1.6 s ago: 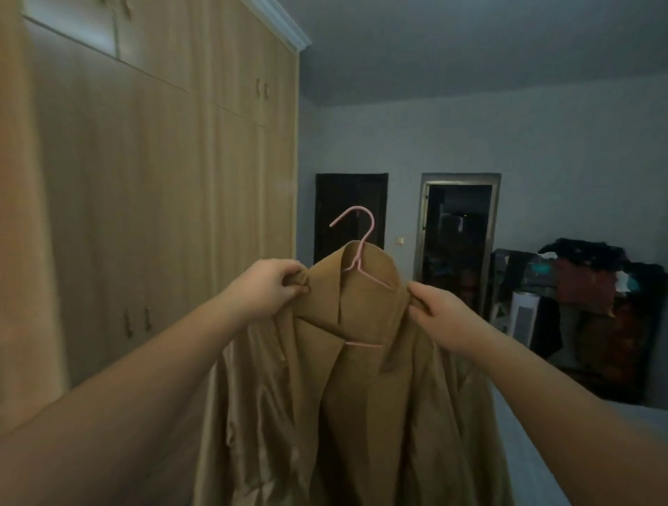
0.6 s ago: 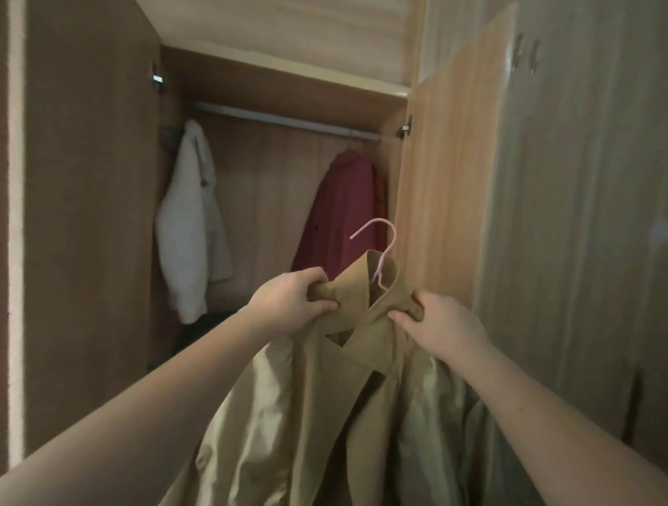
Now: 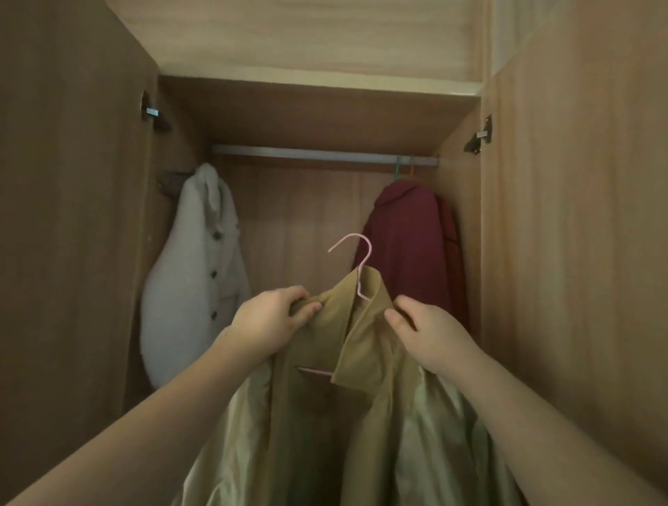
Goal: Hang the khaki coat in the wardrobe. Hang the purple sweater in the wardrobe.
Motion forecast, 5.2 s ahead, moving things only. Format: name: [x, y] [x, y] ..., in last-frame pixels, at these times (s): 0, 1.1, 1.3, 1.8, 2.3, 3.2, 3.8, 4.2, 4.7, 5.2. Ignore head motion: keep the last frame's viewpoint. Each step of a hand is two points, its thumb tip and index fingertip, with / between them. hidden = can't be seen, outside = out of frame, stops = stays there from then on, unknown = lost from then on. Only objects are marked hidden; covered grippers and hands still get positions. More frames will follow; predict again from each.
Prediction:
khaki coat on a pink hanger: [344, 417] [373, 246] [377, 237] [380, 258] [366, 299] stops
left hand: [318, 304]/[307, 309] [355, 208]/[353, 187] [361, 203]/[361, 184] [358, 218]/[360, 202] [425, 369]/[437, 341] unknown
right hand: [383, 313]/[394, 321] [381, 188]/[384, 191] [386, 175]/[387, 172] [388, 204]/[388, 186] [454, 373]/[470, 349] unknown

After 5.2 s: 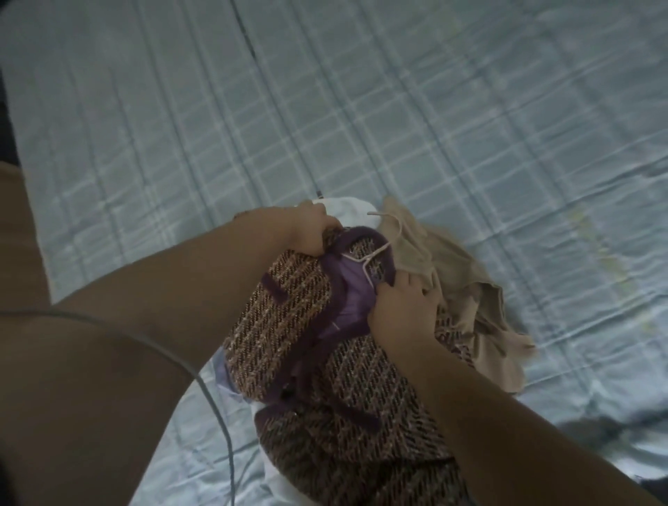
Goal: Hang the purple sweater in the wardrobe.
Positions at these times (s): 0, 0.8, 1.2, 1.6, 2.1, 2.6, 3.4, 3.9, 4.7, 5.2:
purple tweed sweater on a hanger: [339, 355] [343, 423] outside hidden hidden hidden hidden hidden hidden hidden
left hand: [322, 250]/[341, 227] [279, 323]/[281, 303] unknown
right hand: [377, 307]/[382, 293] [402, 361]/[413, 308] unknown

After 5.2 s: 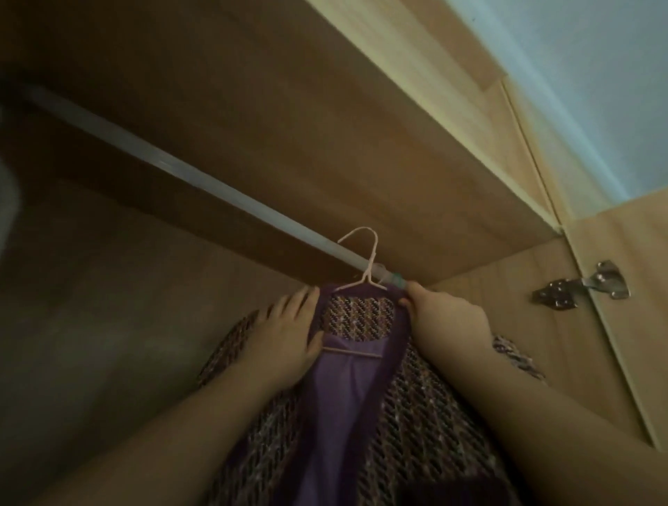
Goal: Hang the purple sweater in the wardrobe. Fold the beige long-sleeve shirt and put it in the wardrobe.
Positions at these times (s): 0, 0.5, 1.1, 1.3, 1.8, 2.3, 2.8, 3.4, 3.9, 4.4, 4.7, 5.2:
purple tweed sweater on a hanger: [350, 417] [341, 443] outside hidden hidden hidden hidden hidden hidden hidden hidden hidden
left hand: [321, 330]/[313, 286] [312, 342]/[303, 309] unknown
right hand: [401, 297]/[411, 298] [383, 319]/[394, 325] unknown

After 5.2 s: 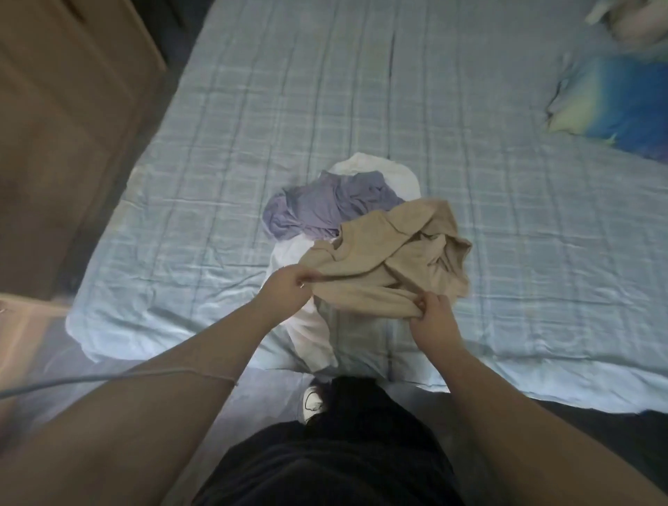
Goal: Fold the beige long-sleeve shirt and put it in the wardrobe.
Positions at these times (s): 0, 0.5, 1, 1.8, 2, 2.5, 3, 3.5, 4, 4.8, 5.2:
beige long-sleeve shirt: [388, 259] [373, 256] [357, 262] [401, 264] [466, 279] outside outside outside [554, 231] [549, 236] [552, 250]
left hand: [305, 287]/[319, 277] [299, 271]/[294, 272] [282, 263]/[279, 253] [335, 221]/[339, 231] [398, 204]/[406, 222] outside outside outside/[667, 138] [526, 150]/[511, 157] [537, 187]/[524, 168] [545, 208]/[533, 190]
right hand: [415, 318]/[415, 305] [380, 276]/[374, 261] [348, 225]/[343, 220] [467, 208]/[474, 212] [592, 197]/[595, 208] outside outside outside [599, 161]/[606, 165] [565, 188]/[568, 173] [571, 206]/[570, 190]

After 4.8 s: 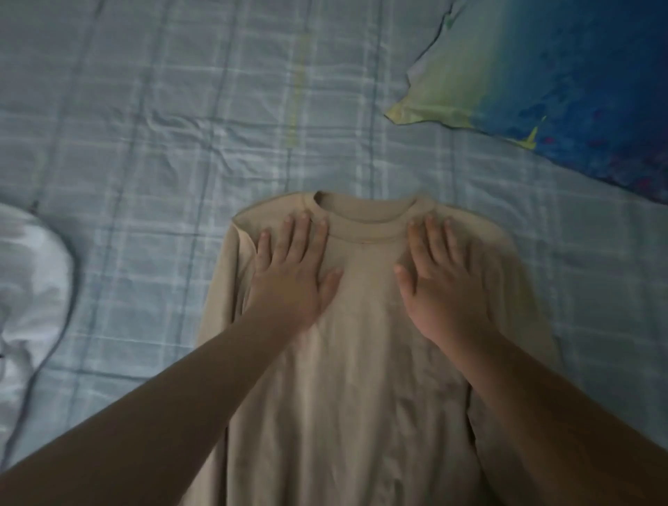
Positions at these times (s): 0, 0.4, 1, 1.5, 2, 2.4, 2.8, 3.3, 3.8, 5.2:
beige long-sleeve shirt: [360, 376] [360, 418] [358, 433] [360, 439] [358, 448] [360, 418] [339, 446] outside outside outside
left hand: [335, 268]/[317, 221] [335, 326]/[323, 278] outside outside outside outside outside outside outside outside
right hand: [402, 267]/[418, 227] [393, 323]/[402, 279] outside outside outside outside outside outside outside outside

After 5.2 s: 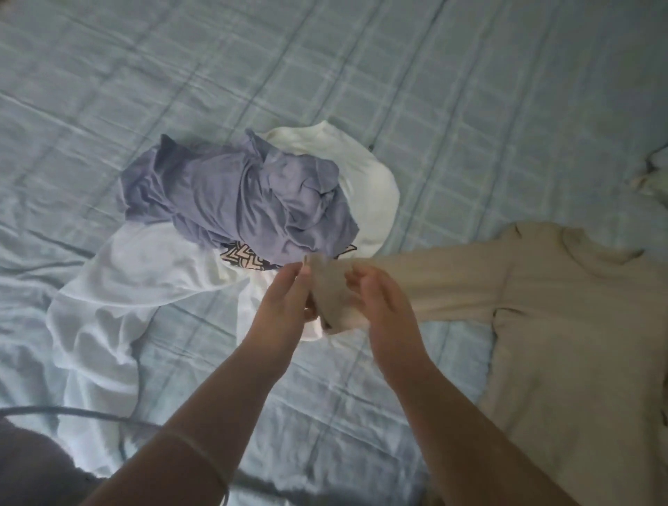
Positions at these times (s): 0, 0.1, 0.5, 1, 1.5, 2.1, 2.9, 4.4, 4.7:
beige long-sleeve shirt: [579, 386] [601, 388] [638, 397] [591, 380] [590, 385] [604, 400] outside outside outside
left hand: [307, 266]/[326, 272] [353, 267]/[387, 277] [509, 318]/[513, 295] [645, 345]/[642, 314] [665, 367]/[667, 338] outside outside outside outside
right hand: [364, 281]/[345, 272] [404, 273]/[370, 277] [553, 299]/[539, 303] outside outside outside outside outside outside

